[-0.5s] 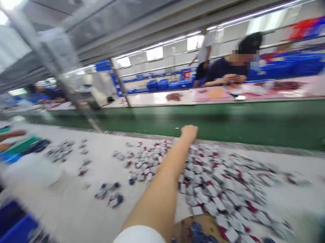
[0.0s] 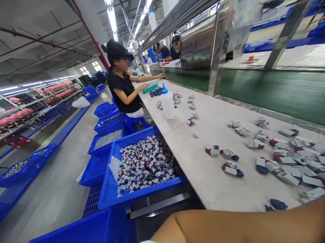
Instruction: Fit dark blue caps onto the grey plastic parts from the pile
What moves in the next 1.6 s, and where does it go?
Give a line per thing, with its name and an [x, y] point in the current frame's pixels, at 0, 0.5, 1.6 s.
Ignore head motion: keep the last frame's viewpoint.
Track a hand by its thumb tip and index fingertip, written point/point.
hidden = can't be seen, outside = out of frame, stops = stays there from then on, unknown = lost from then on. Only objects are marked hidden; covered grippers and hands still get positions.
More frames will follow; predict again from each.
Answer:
grey plastic part: hidden [292, 237] outside

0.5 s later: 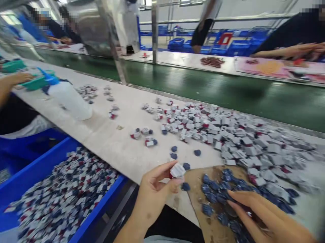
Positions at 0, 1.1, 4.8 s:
blue crate of assembled parts: [61, 196] [61, 196] [60, 216]
grey plastic part: [177, 171] [215, 202] hidden
left hand: [184, 177]/[178, 161] [229, 213]/[212, 196] [88, 221]/[88, 221]

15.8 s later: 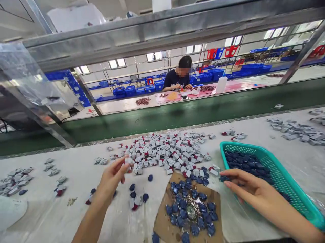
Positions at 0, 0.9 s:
grey plastic part: [129, 162] [159, 218]
left hand: [130, 159]/[129, 158] [157, 215]/[154, 209]
right hand: [226, 179]/[220, 176] [193, 210]/[196, 222]

